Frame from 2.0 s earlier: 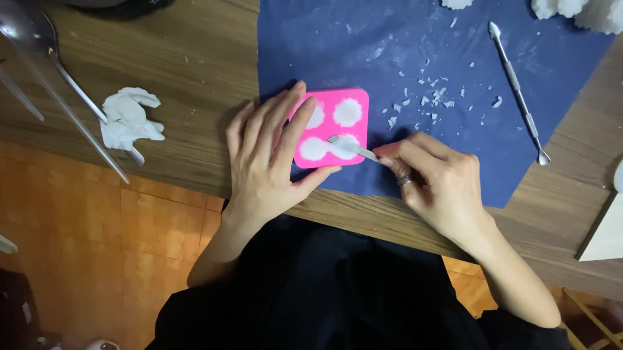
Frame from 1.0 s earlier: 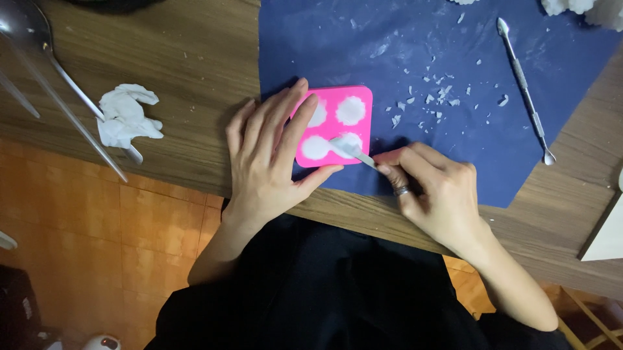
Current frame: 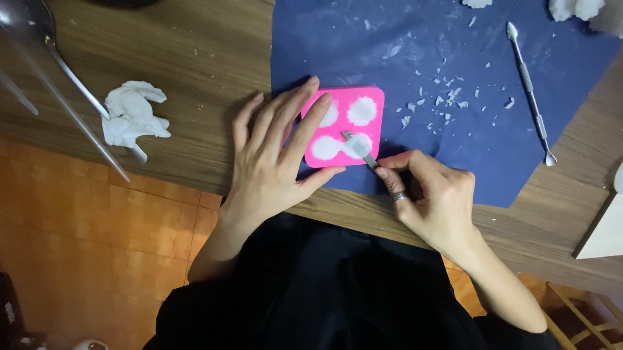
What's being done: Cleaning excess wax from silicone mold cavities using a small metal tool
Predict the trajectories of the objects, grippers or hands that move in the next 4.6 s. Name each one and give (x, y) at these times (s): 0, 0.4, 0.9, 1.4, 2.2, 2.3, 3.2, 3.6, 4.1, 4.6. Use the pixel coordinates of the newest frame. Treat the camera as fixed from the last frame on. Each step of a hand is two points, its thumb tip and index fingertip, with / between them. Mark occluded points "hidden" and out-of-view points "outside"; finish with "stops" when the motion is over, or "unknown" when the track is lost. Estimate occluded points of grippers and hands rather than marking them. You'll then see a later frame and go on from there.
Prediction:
left hand: (351, 161)/(325, 100) (352, 161)/(324, 98) (352, 161)/(323, 97) (353, 160)/(323, 97) (352, 159)/(324, 96) (353, 159)/(324, 96) (351, 160)/(324, 96) (351, 161)/(324, 97) (355, 167)/(329, 100) (356, 151)/(342, 127)
right hand: (384, 168)/(384, 170) (389, 169)/(385, 174) (381, 171)/(382, 175) (376, 173)/(379, 175) (371, 173)/(374, 174) (371, 174)/(375, 176) (368, 174)/(371, 175) (366, 175)/(370, 176) (377, 176)/(378, 174) (376, 180)/(382, 182)

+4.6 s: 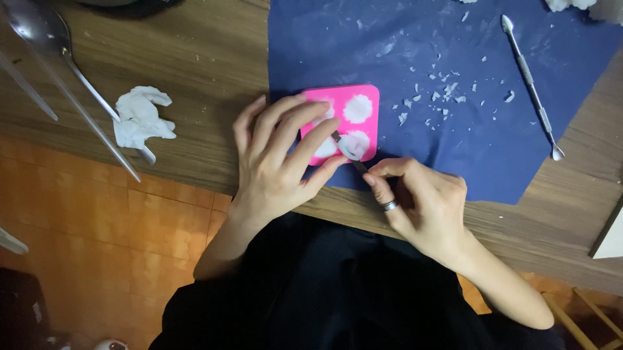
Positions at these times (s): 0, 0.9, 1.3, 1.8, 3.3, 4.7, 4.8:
pink silicone mold: (340, 125) (340, 125) (340, 125) (340, 125) (344, 114) (344, 108) (344, 108)
flat metal blade: (351, 156) (349, 164) (382, 142) (384, 141) (418, 129) (389, 125) (385, 127)
thin white wax shaving: (349, 147) (335, 159) (330, 155) (248, 121) hidden hidden hidden
left hand: (349, 146)/(335, 123) (330, 145)/(327, 159) (319, 140)/(320, 156) (212, 135)/(220, 125) (375, 146)/(323, 80) (352, 147)/(335, 102) (352, 146)/(332, 101)
right hand: (372, 176)/(378, 177) (376, 193)/(375, 188) (403, 169)/(406, 169) (404, 168)/(414, 168) (431, 154)/(443, 143) (415, 143)/(411, 143) (412, 144)/(408, 144)

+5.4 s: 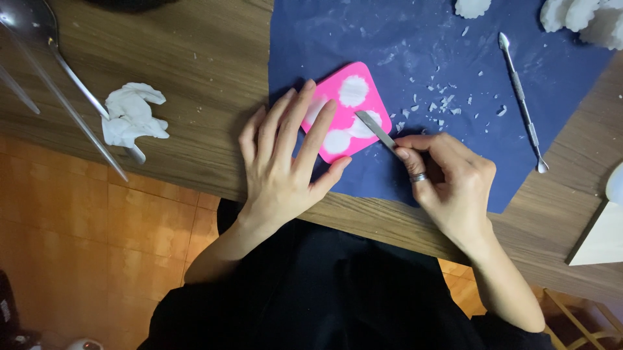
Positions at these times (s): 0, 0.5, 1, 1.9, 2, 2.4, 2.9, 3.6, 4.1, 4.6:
flat metal blade: (377, 130) (377, 132) (375, 132) (368, 134) (370, 136) (368, 136) (366, 136) (363, 137) stops
left hand: (351, 151)/(331, 104) (351, 151)/(330, 104) (351, 150)/(330, 103) (351, 150)/(329, 102) (351, 150)/(329, 102) (351, 151)/(329, 102) (352, 150)/(329, 101) (352, 151)/(329, 102) (351, 151)/(329, 102) (352, 150)/(329, 117)
right hand: (402, 148)/(398, 148) (403, 150)/(398, 151) (401, 149)/(396, 151) (393, 151)/(389, 152) (394, 153)/(390, 154) (391, 155)/(388, 155) (389, 156)/(386, 155) (386, 157)/(385, 155) (384, 158)/(383, 156) (381, 163)/(379, 160)

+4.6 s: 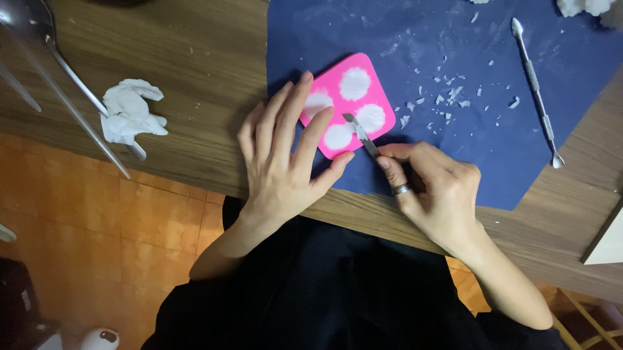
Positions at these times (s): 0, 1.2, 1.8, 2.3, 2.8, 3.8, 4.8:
flat metal blade: (361, 135) (361, 138) (357, 136) (357, 138) (355, 140) (351, 139) (344, 143)
left hand: (353, 146)/(329, 112) (345, 143)/(327, 104) (347, 143)/(323, 109) (351, 154)/(313, 100) (348, 154)/(311, 100) (343, 150)/(308, 100) (347, 151)/(304, 97)
right hand: (384, 159)/(382, 156) (383, 158)/(379, 154) (381, 155)/(377, 154) (381, 156)/(377, 155) (382, 158)/(376, 157) (375, 159)/(370, 157) (370, 159)/(368, 159)

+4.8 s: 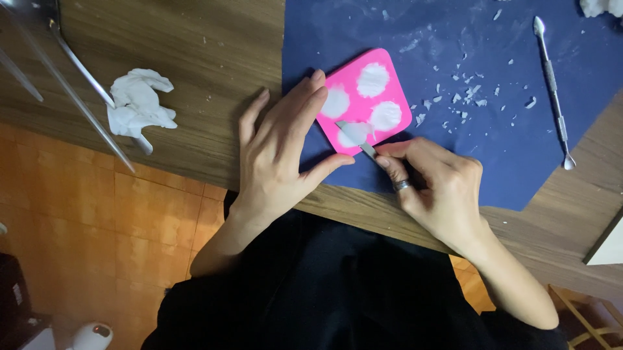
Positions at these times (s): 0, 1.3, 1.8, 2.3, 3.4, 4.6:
flat metal blade: (358, 141) (357, 197) (376, 183) (388, 165) (368, 182) (406, 205)
thin white wax shaving: (356, 133) (342, 177) (246, 67) outside stops
left hand: (360, 150)/(321, 93) (349, 185)/(337, 179) (157, 105)/(199, 111) unknown
right hand: (385, 158)/(381, 158) (388, 202)/(376, 196) (412, 200)/(401, 196) (422, 192)/(413, 187) (392, 195)/(401, 185) (426, 212)/(431, 197)

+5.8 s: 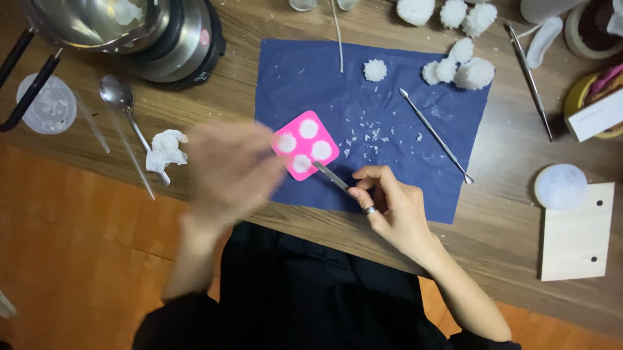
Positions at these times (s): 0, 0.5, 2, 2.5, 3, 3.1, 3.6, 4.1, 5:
flat metal blade: (331, 175) (333, 174) (320, 163) stops
right hand: (354, 191)/(358, 180) (352, 189)/(359, 175) (334, 174)/(331, 173) stops

